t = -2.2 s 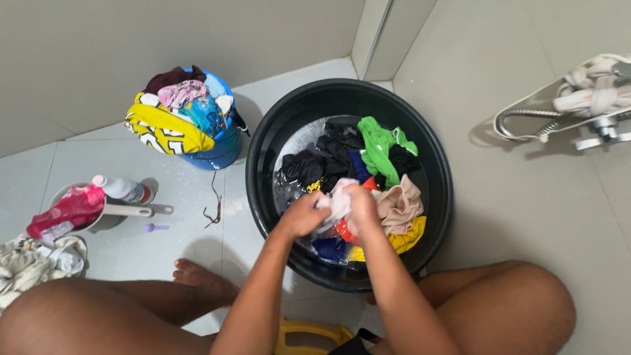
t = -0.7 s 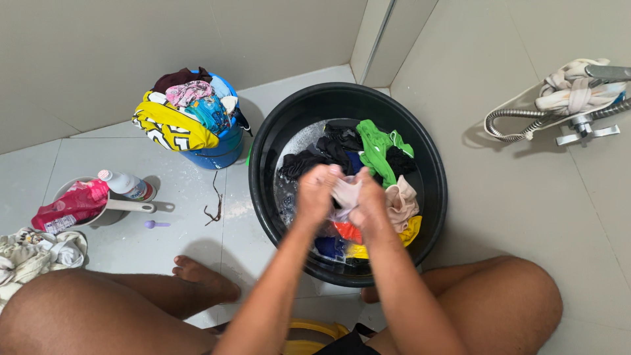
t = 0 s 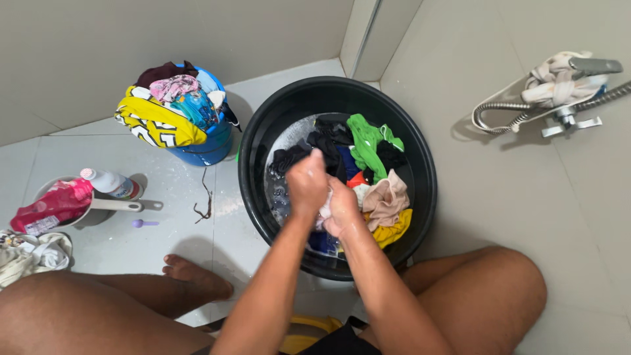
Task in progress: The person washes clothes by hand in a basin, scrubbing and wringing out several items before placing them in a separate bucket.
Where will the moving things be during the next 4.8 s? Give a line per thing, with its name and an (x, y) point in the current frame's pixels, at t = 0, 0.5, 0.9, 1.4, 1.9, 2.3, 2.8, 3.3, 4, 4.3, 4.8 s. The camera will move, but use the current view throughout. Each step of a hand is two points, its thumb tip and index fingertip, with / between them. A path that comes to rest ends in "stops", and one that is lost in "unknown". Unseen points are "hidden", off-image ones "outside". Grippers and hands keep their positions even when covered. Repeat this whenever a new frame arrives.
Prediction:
light lilac garment: (325, 209) (326, 196) (326, 207) (331, 210) (324, 205) (344, 191) (336, 213) (314, 218) (343, 178) (338, 174) (325, 193)
left hand: (323, 157)/(325, 178) (322, 161)/(318, 185) (317, 191)/(308, 201) (330, 161)/(332, 180) (323, 155)/(316, 176) (329, 198)/(320, 203) (338, 165)/(334, 183) (313, 228)/(301, 218) (326, 195)/(318, 193) (345, 171)/(350, 177) (327, 142)/(311, 164)
right hand: (331, 178)/(322, 187) (329, 196)/(330, 182) (369, 172)/(365, 181) (341, 176)/(330, 178) (350, 168)/(332, 180) (379, 161)/(366, 168) (348, 173)/(338, 179) (316, 243)/(317, 229) (385, 151)/(368, 153) (356, 158)/(343, 162) (331, 209)/(334, 210)

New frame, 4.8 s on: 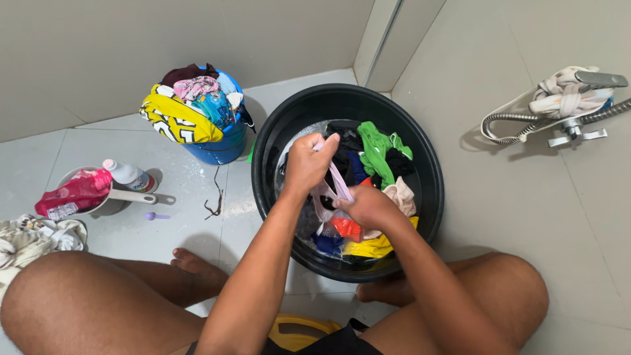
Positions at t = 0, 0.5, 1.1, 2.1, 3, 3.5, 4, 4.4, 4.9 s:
light lilac garment: (332, 187) (356, 192) (340, 210) (327, 208) (355, 194) (348, 219) (339, 208) (337, 183) (334, 179)
left hand: (337, 138)/(320, 159) (329, 199)/(333, 190) (325, 152)/(319, 172) (368, 169)/(364, 186) (335, 194)/(334, 191) (345, 165)/(344, 187) (322, 161)/(317, 180) (322, 168)/(309, 182) (346, 169)/(348, 180)
right hand: (337, 204)/(340, 206) (390, 161)/(372, 164) (338, 190)/(331, 198) (365, 183)/(353, 184) (379, 163)/(360, 166) (360, 180)/(345, 184) (343, 181)/(336, 188) (361, 173)/(352, 170) (353, 176)/(340, 181)

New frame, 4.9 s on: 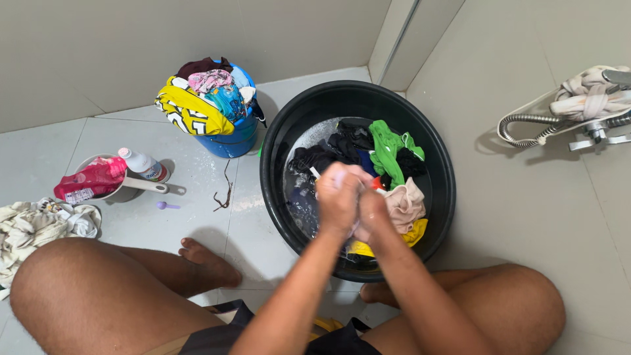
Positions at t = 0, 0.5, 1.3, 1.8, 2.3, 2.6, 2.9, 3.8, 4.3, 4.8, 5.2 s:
light lilac garment: (341, 179) (343, 198) (328, 217) (337, 213) (308, 211) (332, 216) (354, 208) (343, 201) (347, 188) (360, 204) (337, 204)
left hand: (354, 170)/(355, 181) (320, 151)/(314, 163) (371, 178)/(364, 197) (317, 206)/(307, 199) (345, 202)/(339, 207) (319, 220)/(314, 220) (351, 208)/(348, 208) (332, 177)/(325, 178) (336, 204)/(334, 190) (376, 194)/(366, 209) (326, 159)/(320, 178)
right hand: (360, 177)/(347, 181) (362, 175)/(345, 173) (360, 179)/(348, 190) (344, 221)/(354, 217) (350, 204)/(341, 221) (354, 207)/(349, 218) (357, 200)/(347, 213) (351, 190)/(340, 192) (366, 177)/(355, 177) (373, 180)/(365, 191) (349, 194)/(344, 194)

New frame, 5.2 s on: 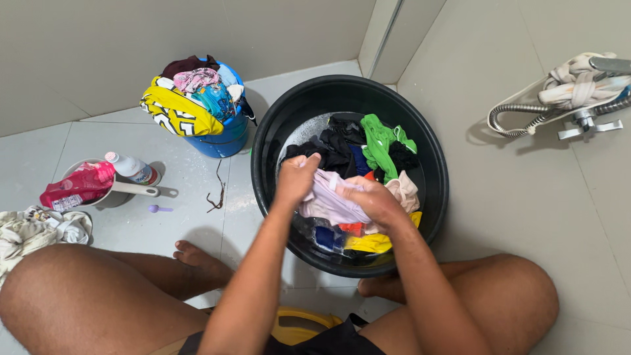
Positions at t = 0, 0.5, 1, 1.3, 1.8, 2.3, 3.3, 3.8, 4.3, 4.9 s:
light lilac garment: (330, 199) (343, 191) (348, 207) (339, 200) (341, 189) (342, 219) (350, 193) (342, 196) (358, 188) (347, 209)
left hand: (318, 155)/(313, 174) (331, 192)/(326, 196) (346, 166)/(340, 182) (338, 169)/(335, 184) (322, 187)/(322, 193) (347, 169)/(341, 184) (363, 178)/(356, 189) (361, 173)/(346, 182) (342, 218)/(336, 214) (348, 167)/(342, 187)
right hand: (341, 189)/(337, 189) (392, 159)/(382, 162) (367, 173)/(357, 181) (348, 180)/(335, 183) (377, 168)/(370, 175) (348, 180)/(334, 186) (353, 179)/(338, 182) (334, 208)/(341, 187) (380, 170)/(367, 164) (350, 185)/(343, 183)

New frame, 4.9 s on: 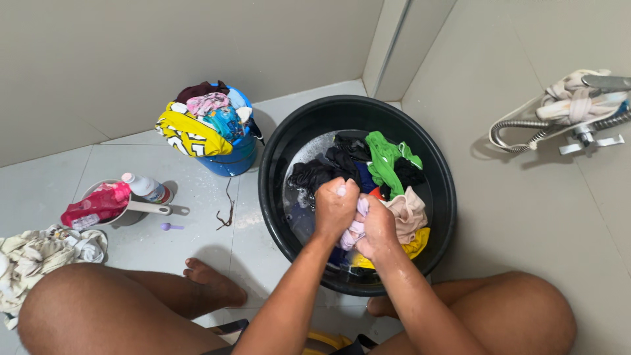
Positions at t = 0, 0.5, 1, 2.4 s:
light lilac garment: (355, 224) (348, 203) (359, 213) (349, 228)
left hand: (354, 183)/(349, 202) (346, 188)/(336, 216) (376, 204)/(372, 213) (356, 177)/(351, 197)
right hand: (358, 200)/(351, 198) (361, 195)/(352, 195) (385, 187)/(369, 198) (362, 188)/(349, 196)

